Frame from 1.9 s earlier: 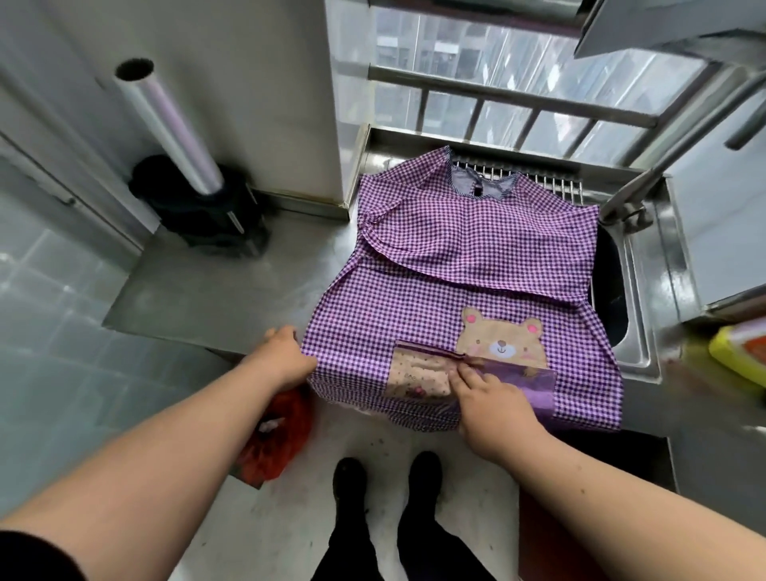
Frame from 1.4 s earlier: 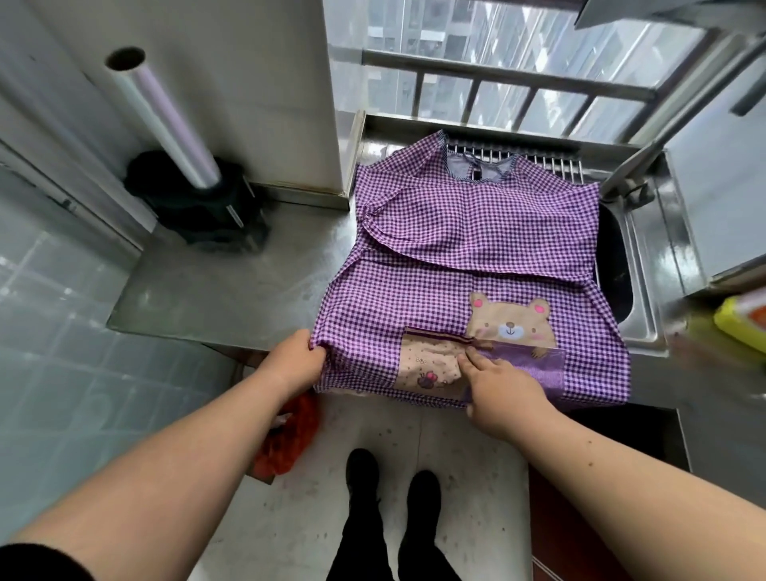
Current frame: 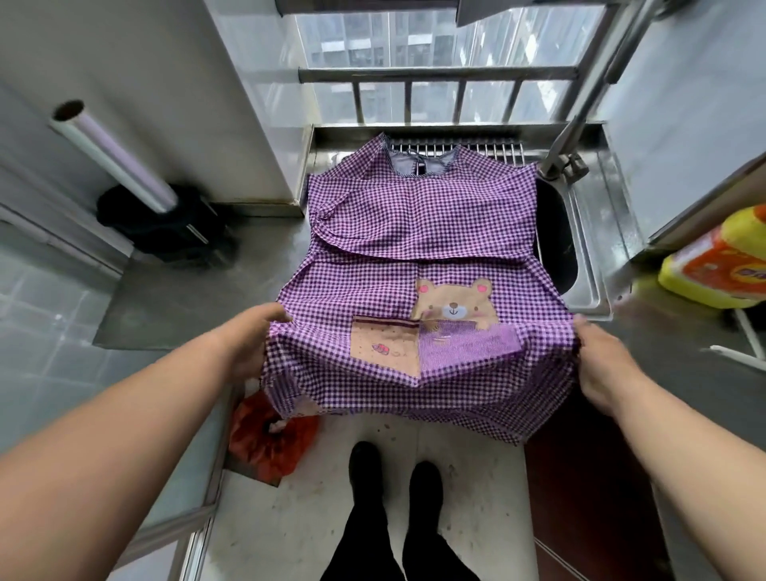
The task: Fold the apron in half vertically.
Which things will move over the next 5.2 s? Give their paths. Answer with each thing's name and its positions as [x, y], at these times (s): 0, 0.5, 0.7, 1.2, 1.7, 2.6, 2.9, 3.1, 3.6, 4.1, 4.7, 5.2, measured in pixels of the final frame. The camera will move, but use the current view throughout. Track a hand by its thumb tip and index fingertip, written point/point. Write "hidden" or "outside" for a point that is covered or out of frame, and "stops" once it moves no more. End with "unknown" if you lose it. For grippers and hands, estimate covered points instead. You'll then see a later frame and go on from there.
purple checkered apron: [421, 287] [427, 309] [429, 315] [424, 330] [416, 351] [405, 385] [405, 391] [407, 394] [412, 333] [413, 344] [424, 303] [430, 233]
left hand: [293, 326]/[299, 335] [320, 353]/[326, 357] [309, 337]/[323, 341] [290, 377]/[303, 392] [274, 384]/[285, 341] [305, 434]/[308, 420] [311, 461]/[317, 448] [297, 476]/[316, 466] [289, 372]/[301, 367] [299, 353]/[309, 367] [293, 220]/[312, 212] [302, 129]/[317, 135]
right hand: [565, 313]/[542, 325] [536, 357]/[523, 373] [544, 363]/[523, 378] [552, 396]/[532, 400] [573, 403]/[608, 373] [546, 496]/[527, 476] [530, 534]/[544, 519] [544, 524]/[558, 513] [609, 387]/[609, 388] [556, 388]/[565, 363] [566, 236]/[566, 232] [537, 132]/[530, 134]

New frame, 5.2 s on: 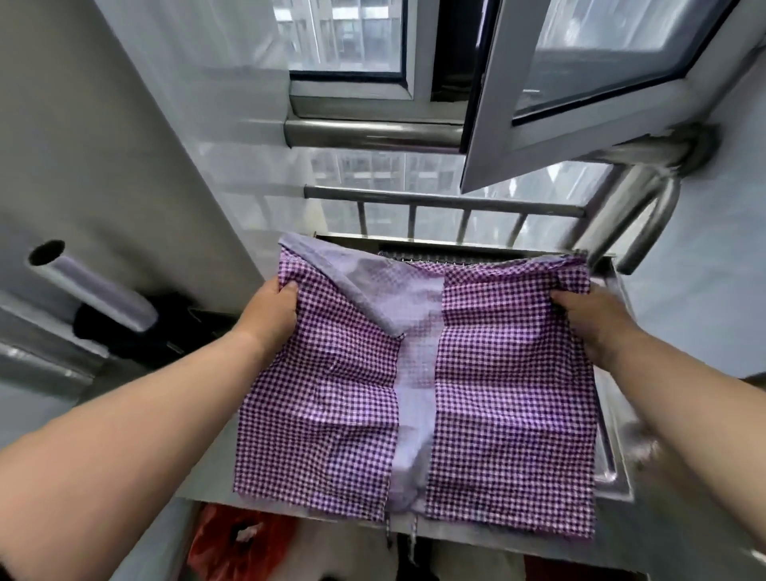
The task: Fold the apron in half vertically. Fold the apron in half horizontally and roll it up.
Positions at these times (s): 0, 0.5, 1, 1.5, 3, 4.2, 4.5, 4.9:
purple checkered apron: [425, 389] [423, 379] [419, 386] [419, 386] [414, 379] [386, 485] [386, 474] [411, 411]
left hand: [294, 276]/[310, 275] [304, 263]/[309, 272] [344, 376]/[349, 346] [354, 401]/[359, 352] [337, 463]/[343, 450] [308, 522]/[304, 517] [312, 460]/[310, 458] [347, 331]/[345, 337]
right hand: [544, 289]/[536, 288] [525, 274]/[530, 281] [399, 354]/[381, 346] [410, 325]/[416, 289] [514, 470]/[510, 463] outside [518, 510]/[526, 532] [499, 355]/[499, 367]

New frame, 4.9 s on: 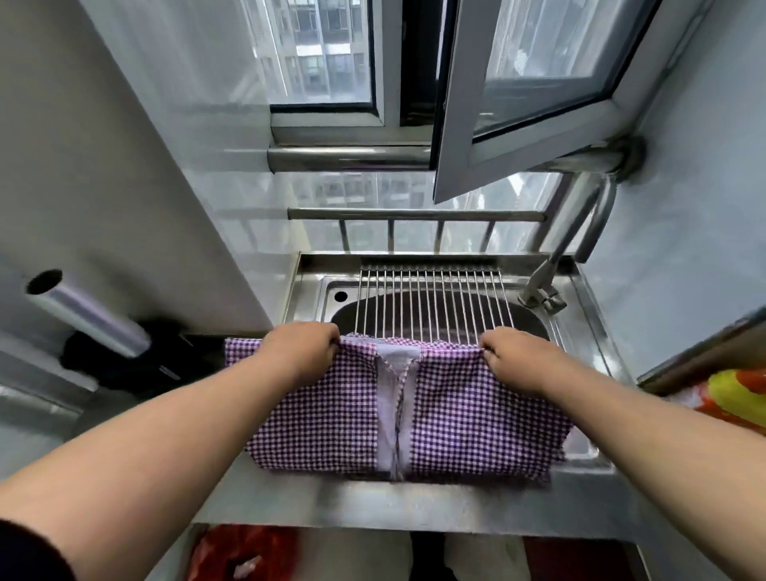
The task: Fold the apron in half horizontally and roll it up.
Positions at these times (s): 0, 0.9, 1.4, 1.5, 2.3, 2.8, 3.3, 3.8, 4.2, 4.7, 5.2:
purple checkered apron: [405, 410] [409, 398] [409, 403] [410, 403] [402, 401] [406, 399] [405, 402] [402, 398] [398, 395] [396, 397] [397, 403]
left hand: [338, 339]/[337, 345] [343, 338]/[340, 343] [340, 340]/[338, 346] [341, 340]/[335, 347] [394, 341]/[387, 347] [375, 308]/[378, 326] [378, 306]/[369, 319] [346, 369]/[356, 353] [289, 386]/[280, 362] [291, 408]/[280, 414] [287, 432]/[292, 427]
right hand: [481, 350]/[482, 361] [466, 333]/[460, 340] [483, 342]/[490, 349] [486, 340]/[492, 346] [417, 328]/[412, 343] [421, 303]/[420, 312] [421, 312]/[421, 304] [380, 365]/[375, 335] [384, 356]/[381, 325] [407, 381]/[413, 358] [417, 405]/[427, 381]

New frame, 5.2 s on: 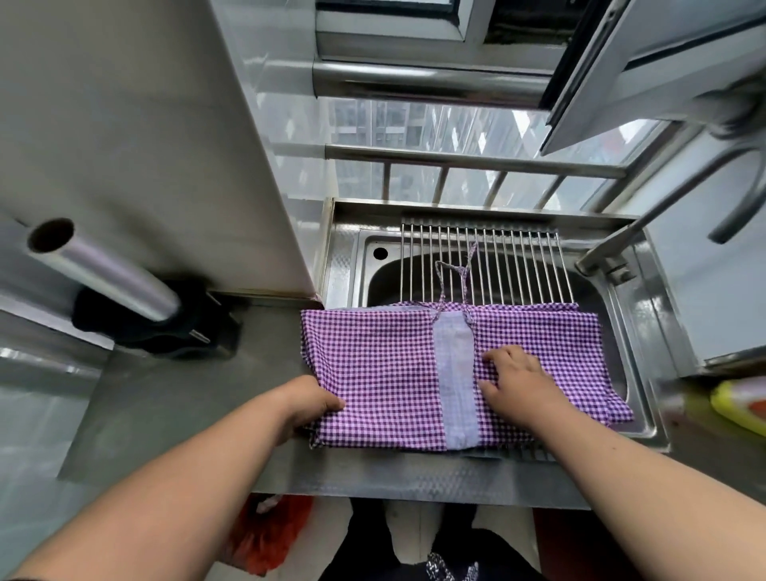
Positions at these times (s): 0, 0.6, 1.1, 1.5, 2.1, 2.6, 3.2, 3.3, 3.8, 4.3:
purple checkered apron: [457, 377] [460, 375] [493, 375] [515, 390] [505, 380] stops
left hand: [341, 404]/[344, 399] [341, 343]/[337, 328] [464, 324]/[467, 303] [572, 371]/[554, 355] [498, 409]/[497, 368] [488, 411]/[487, 359] [485, 416]/[480, 357] [486, 415]/[480, 355] [486, 412]/[464, 342] [473, 415]/[482, 342]
right hand: [480, 380]/[486, 353] [513, 410]/[504, 377] [547, 406]/[543, 383] [558, 409]/[556, 404] [528, 411]/[522, 378] [533, 425]/[546, 398] [538, 406]/[556, 408] [548, 403]/[559, 408] [573, 416]/[577, 414] [508, 402]/[485, 358]

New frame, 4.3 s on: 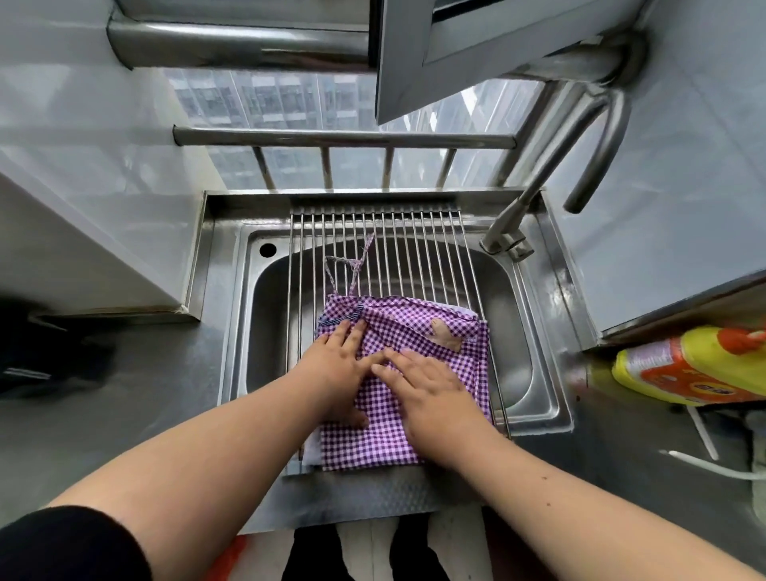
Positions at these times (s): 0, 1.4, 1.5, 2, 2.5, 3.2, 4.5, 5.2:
purple checkered apron: [401, 377] [401, 377] [401, 377] [401, 377] [401, 369] [393, 358] [382, 351] [380, 349]
left hand: [370, 421]/[380, 338] [374, 454]/[400, 395] [361, 469]/[392, 415] [338, 447]/[368, 408] [339, 424]/[345, 419] [327, 329]/[323, 328] [323, 384]/[317, 366] [350, 356]/[343, 310]
right hand: [401, 404]/[377, 357] [411, 397]/[428, 341] [411, 396]/[428, 341] [411, 395]/[428, 340] [443, 462]/[436, 419] [448, 337]/[453, 337] [432, 318]/[436, 313] [388, 347]/[385, 311]

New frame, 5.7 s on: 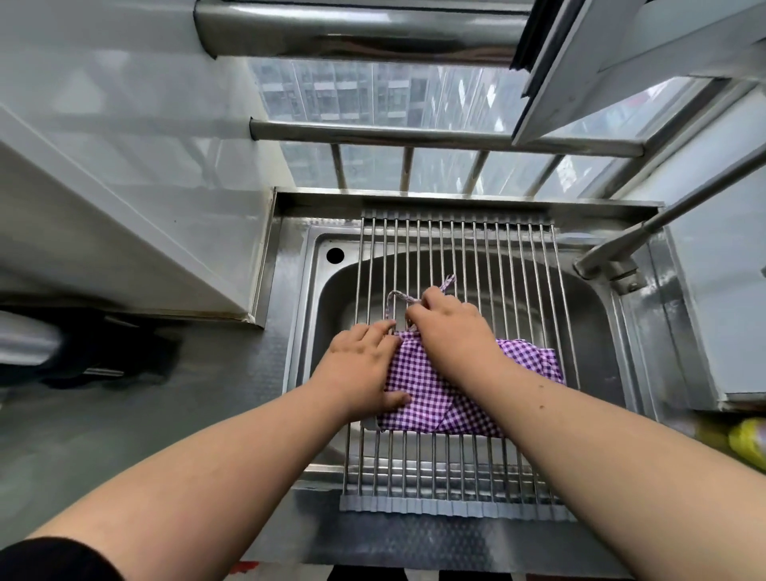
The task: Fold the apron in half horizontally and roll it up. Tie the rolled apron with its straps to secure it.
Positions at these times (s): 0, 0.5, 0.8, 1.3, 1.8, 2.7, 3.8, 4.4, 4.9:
purple checkered apron: [440, 389] [450, 390] [448, 389] [480, 375] [472, 379] [505, 426] [489, 406] [473, 402] [463, 406]
left hand: [413, 390]/[400, 328] [408, 380]/[405, 323] [410, 382]/[412, 329] [405, 368]/[397, 347] [415, 364]/[410, 340] [456, 344]/[450, 323] [413, 292]/[413, 330] [471, 372]/[447, 370] [475, 353]/[479, 346]
right hand: [422, 327]/[410, 312] [415, 330]/[426, 323] [435, 314]/[430, 318] [416, 361]/[421, 344] [439, 395]/[429, 373] [500, 357]/[503, 374] [511, 351]/[496, 358] [486, 345]/[471, 361] [481, 344]/[478, 371]

